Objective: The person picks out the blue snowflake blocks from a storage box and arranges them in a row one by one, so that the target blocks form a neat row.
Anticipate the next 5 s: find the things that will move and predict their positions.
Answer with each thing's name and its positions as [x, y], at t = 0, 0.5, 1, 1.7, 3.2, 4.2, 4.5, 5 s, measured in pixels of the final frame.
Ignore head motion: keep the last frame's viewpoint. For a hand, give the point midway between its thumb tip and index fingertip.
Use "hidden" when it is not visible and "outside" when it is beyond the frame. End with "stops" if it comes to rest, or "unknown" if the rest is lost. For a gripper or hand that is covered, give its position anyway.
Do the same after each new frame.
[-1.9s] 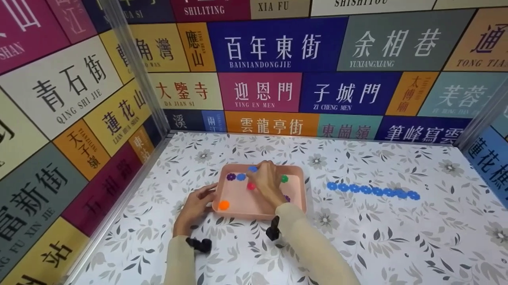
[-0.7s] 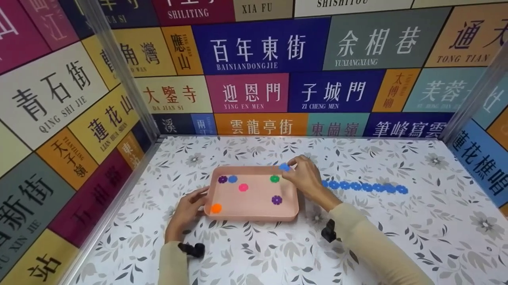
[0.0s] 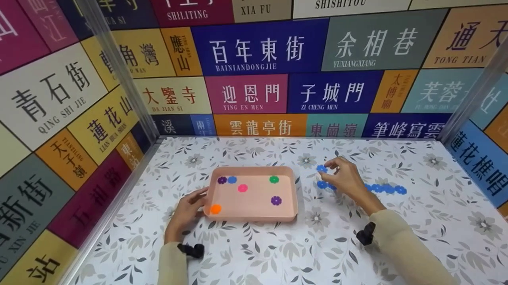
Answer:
blue snowflake block: [321, 169] [346, 172] [376, 176] [413, 186] [413, 190] stops
right hand: [327, 167] [352, 170] [381, 173] [418, 183] [417, 187] [364, 158] [342, 160] [309, 161]

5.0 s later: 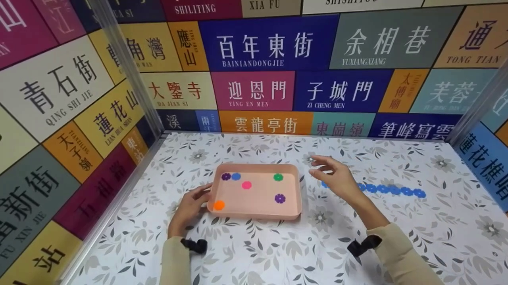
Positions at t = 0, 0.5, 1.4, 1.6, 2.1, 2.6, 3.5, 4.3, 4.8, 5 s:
right hand: [315, 160] [283, 166] [250, 164] [247, 166] [242, 171] [243, 175] stops

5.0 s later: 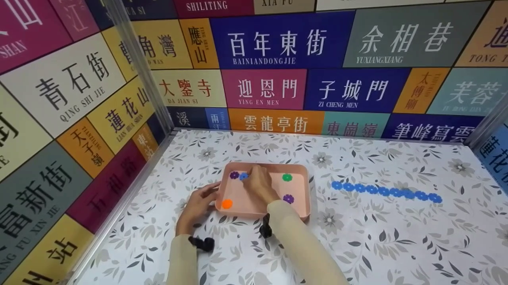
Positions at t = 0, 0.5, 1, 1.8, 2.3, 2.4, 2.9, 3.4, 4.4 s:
blue snowflake block: [244, 177] [244, 178] [243, 180] [244, 179] [245, 178] [245, 179] [245, 179] [253, 175] [294, 163]
right hand: [252, 174] [252, 172] [249, 177] [250, 178] [250, 176] [250, 178] [251, 179] [261, 176] [300, 161]

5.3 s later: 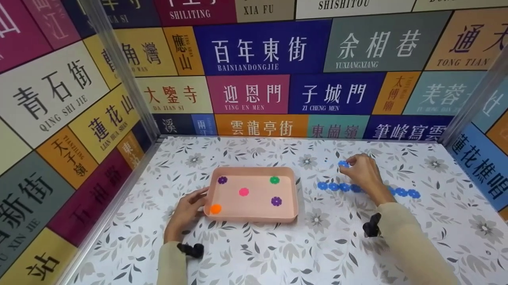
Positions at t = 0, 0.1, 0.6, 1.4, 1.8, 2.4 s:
blue snowflake block: [343, 164] [349, 165] [378, 173] [418, 184] [423, 188] [430, 194]
right hand: [348, 162] [353, 163] [382, 170] [423, 182] [432, 190] [438, 192]

